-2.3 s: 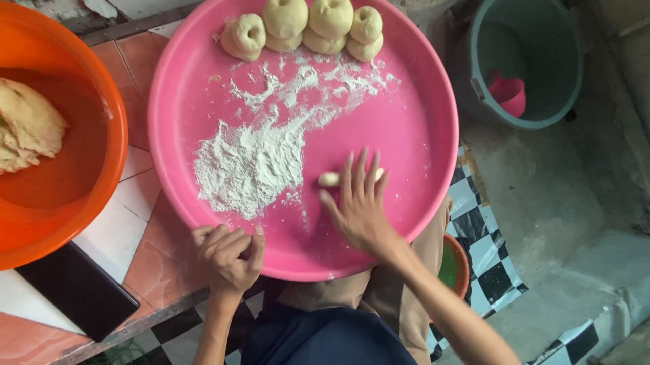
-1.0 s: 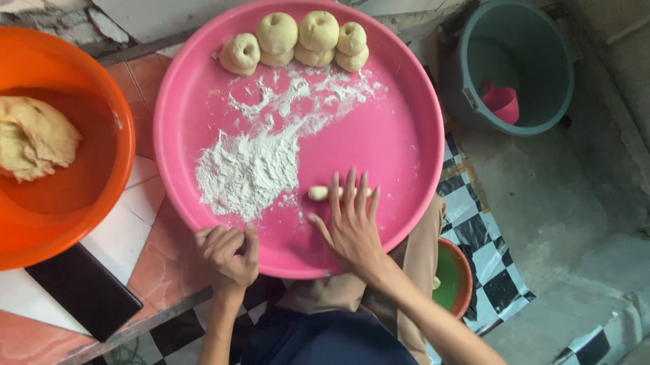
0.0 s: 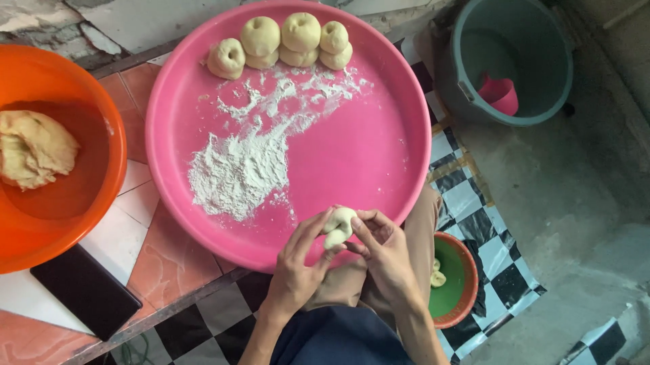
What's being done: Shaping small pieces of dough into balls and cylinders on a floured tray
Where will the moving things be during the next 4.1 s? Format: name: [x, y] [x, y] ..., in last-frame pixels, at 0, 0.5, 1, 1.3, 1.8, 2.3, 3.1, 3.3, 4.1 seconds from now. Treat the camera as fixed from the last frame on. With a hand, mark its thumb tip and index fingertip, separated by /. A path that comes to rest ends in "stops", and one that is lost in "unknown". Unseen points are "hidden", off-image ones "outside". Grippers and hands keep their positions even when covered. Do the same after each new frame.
small dough piece: [339, 225] [336, 235] [338, 229] [343, 219] [309, 225] [329, 242] [324, 234] [318, 229] [324, 234]
left hand: [345, 251]/[329, 209] [328, 258]/[322, 229] [318, 246]/[312, 228] [319, 248]/[315, 230] [301, 236]/[294, 213] [317, 252]/[323, 231] [314, 262]/[310, 232] [326, 252]/[310, 228] [319, 250]/[310, 230]
right hand: [356, 224]/[351, 218] [343, 240]/[348, 224] [340, 237]/[354, 214] [348, 227]/[358, 214] [327, 250]/[322, 236] [343, 249]/[340, 232] [333, 255]/[347, 259] [329, 254]/[338, 256] [339, 253]/[338, 246]

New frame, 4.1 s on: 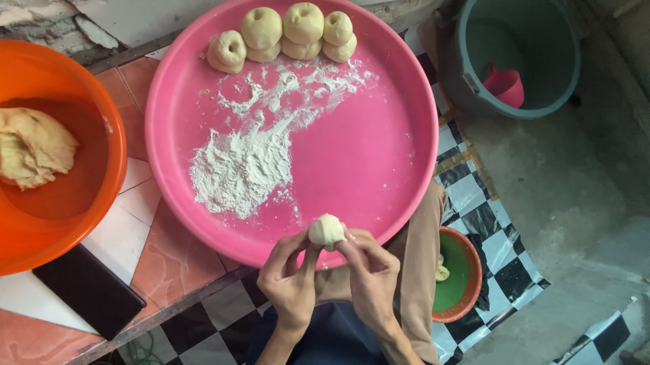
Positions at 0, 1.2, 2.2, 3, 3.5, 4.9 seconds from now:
small dough piece: [327, 231] [327, 220] [356, 174] [343, 195] [347, 132] [346, 200]
left hand: [321, 248]/[312, 228] [321, 247]/[303, 228] [271, 228]/[271, 258] stops
right hand: [342, 251]/[341, 243] [336, 241]/[344, 228] [321, 168]/[353, 134] [319, 229]/[339, 190] [318, 93]/[336, 54] [324, 236]/[333, 190]

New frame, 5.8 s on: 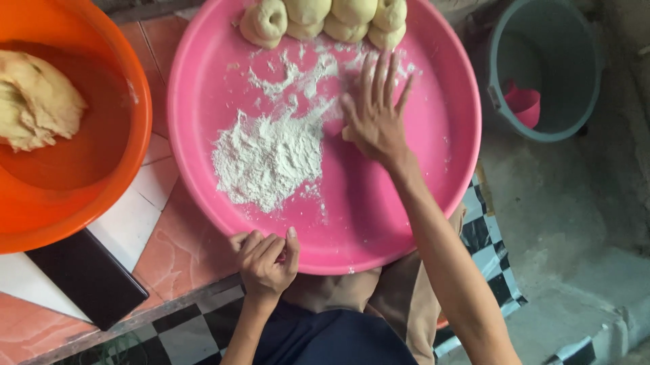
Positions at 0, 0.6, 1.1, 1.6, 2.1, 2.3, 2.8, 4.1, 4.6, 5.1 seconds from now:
small dough piece: [371, 133] [365, 172] [370, 173] [373, 147] [369, 175] [365, 206] [362, 160] [356, 163] [351, 189] [355, 159]
right hand: [348, 97]/[370, 56] [331, 192]/[359, 146] [333, 187]/[358, 143] [348, 117]/[378, 81] [326, 188]/[360, 143] [346, 253]/[359, 204] [337, 174]/[351, 138] [320, 165]/[350, 122] [314, 204]/[344, 160] [314, 150]/[346, 101]

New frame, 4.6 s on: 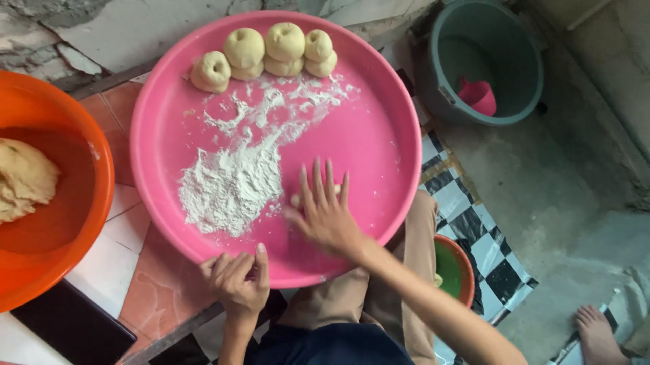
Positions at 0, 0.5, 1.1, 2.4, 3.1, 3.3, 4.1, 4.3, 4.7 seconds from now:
small dough piece: [317, 196] [315, 168] [324, 162] [317, 190] [316, 149] [318, 165] [317, 156] [317, 192] [318, 157]
right hand: [285, 216]/[304, 171] [275, 166]/[295, 118] [292, 138]/[302, 98] [281, 209]/[296, 155] [278, 127]/[291, 86] [280, 165]/[300, 119] [276, 147]/[292, 103] [285, 216]/[300, 168] [279, 142]/[298, 97]

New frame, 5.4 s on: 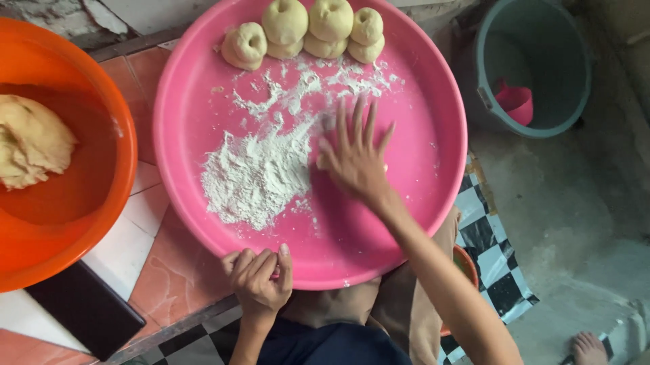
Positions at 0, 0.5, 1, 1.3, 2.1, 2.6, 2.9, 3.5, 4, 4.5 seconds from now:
small dough piece: [352, 165] [348, 199] [349, 203] [349, 203] [349, 203] [349, 203] [341, 203] [345, 186] [352, 151] [342, 191]
left hand: [280, 247]/[284, 271] [279, 249]/[282, 275] [279, 252]/[281, 273] [279, 250]/[281, 270] [278, 249]/[280, 272] [274, 254]/[277, 279] [271, 257]/[275, 281] [272, 253]/[279, 274] stops
right hand: [322, 143]/[344, 102] [321, 215]/[332, 171] [270, 48]/[227, 35] [261, 50]/[239, 39] [248, 49]/[226, 27] [330, 88]/[316, 39] [311, 243]/[337, 198] [306, 206]/[343, 161] [329, 132]/[351, 96] [322, 216]/[337, 173]

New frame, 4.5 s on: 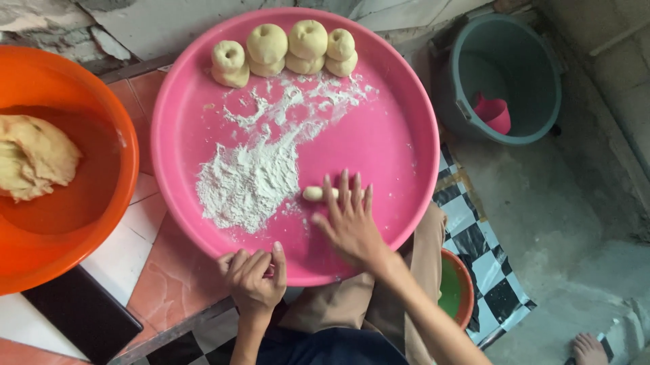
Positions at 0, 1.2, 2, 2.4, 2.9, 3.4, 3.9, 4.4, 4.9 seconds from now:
small dough piece: [334, 194] [334, 178] [337, 178] [337, 178] [337, 178] [339, 156] [343, 163] [336, 193] [344, 175]
right hand: [316, 217]/[328, 177] [305, 173]/[322, 130] [313, 68]/[303, 38] [314, 61]/[299, 31] [346, 40]/[327, 35] [306, 149]/[339, 112] [303, 169]/[338, 131] [306, 234]/[332, 188] [308, 196]/[341, 154]

